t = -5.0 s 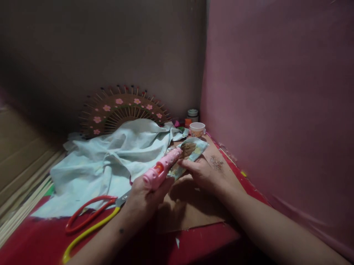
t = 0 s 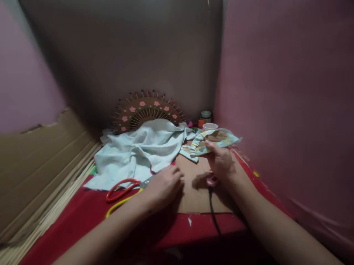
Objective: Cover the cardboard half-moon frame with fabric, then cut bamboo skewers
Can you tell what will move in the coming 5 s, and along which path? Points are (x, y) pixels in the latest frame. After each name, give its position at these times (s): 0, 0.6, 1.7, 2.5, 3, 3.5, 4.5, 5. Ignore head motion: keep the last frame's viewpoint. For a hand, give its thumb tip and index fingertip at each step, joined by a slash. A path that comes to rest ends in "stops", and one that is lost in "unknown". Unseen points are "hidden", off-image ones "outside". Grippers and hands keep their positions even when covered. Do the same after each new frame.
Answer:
scissors with red and yellow handles: (138, 187) (125, 189) (174, 160) (158, 176) (147, 187) stops
fabric-covered cardboard half-moon: (216, 140) (190, 155) (188, 157) (199, 145) (187, 158) (182, 160) (184, 166) (188, 168)
left hand: (182, 180)/(183, 181) (127, 195)/(131, 184) (168, 167)/(172, 155) unknown
right hand: (206, 141)/(204, 139) (184, 160)/(182, 157) (182, 166)/(180, 164) (194, 148)/(194, 147) (183, 161)/(177, 153) (185, 152)/(178, 156) (184, 159)/(184, 162) (184, 158)/(185, 163)

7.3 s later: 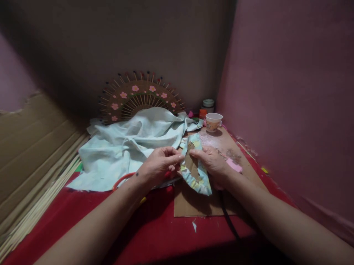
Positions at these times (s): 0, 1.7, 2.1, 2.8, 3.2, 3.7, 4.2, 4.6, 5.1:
fabric-covered cardboard half-moon: (194, 165) (191, 170) (192, 171) (194, 174) (194, 173) (194, 174) (194, 180) (195, 183) (195, 185)
right hand: (189, 152)/(184, 153) (187, 159)/(186, 164) (185, 162)/(189, 166) (186, 162)/(189, 166) (186, 160)/(188, 164) (185, 159)/(185, 165) (187, 159)/(188, 166) (184, 163)/(181, 168) (184, 163)/(184, 169)

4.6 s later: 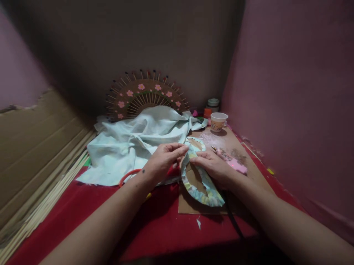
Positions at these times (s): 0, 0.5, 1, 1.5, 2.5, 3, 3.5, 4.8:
fabric-covered cardboard half-moon: (200, 181) (200, 182) (201, 183) (199, 180) (201, 190) (202, 192) (203, 191) (203, 150)
left hand: (189, 148)/(193, 151) (187, 153)/(194, 152) (189, 161)/(197, 155) (183, 147)/(184, 147) (192, 162)/(188, 161) (196, 157)/(190, 162) (193, 162)/(191, 163) (181, 146)/(182, 148)
right hand: (189, 160)/(186, 165) (189, 161)/(189, 167) (190, 160)/(194, 167) (191, 158)/(189, 166) (187, 166)/(186, 174) (187, 169)/(191, 177) (186, 168)/(189, 178) (192, 155)/(183, 151)

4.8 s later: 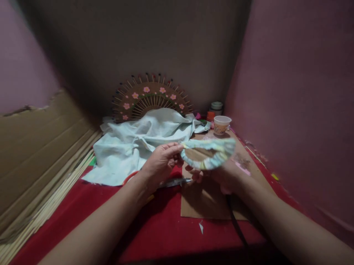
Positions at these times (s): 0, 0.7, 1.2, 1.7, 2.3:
fabric-covered cardboard half-moon: (207, 153) (217, 143) (213, 142) (212, 143) (210, 145)
left hand: (186, 148)/(187, 150) (193, 153)/(184, 143) (186, 152)/(188, 150) (185, 151)/(188, 152) (190, 156)/(191, 160)
right hand: (196, 158)/(187, 153) (200, 154)/(199, 152) (201, 155)/(198, 155) (212, 143)/(197, 147) (207, 144)/(198, 146)

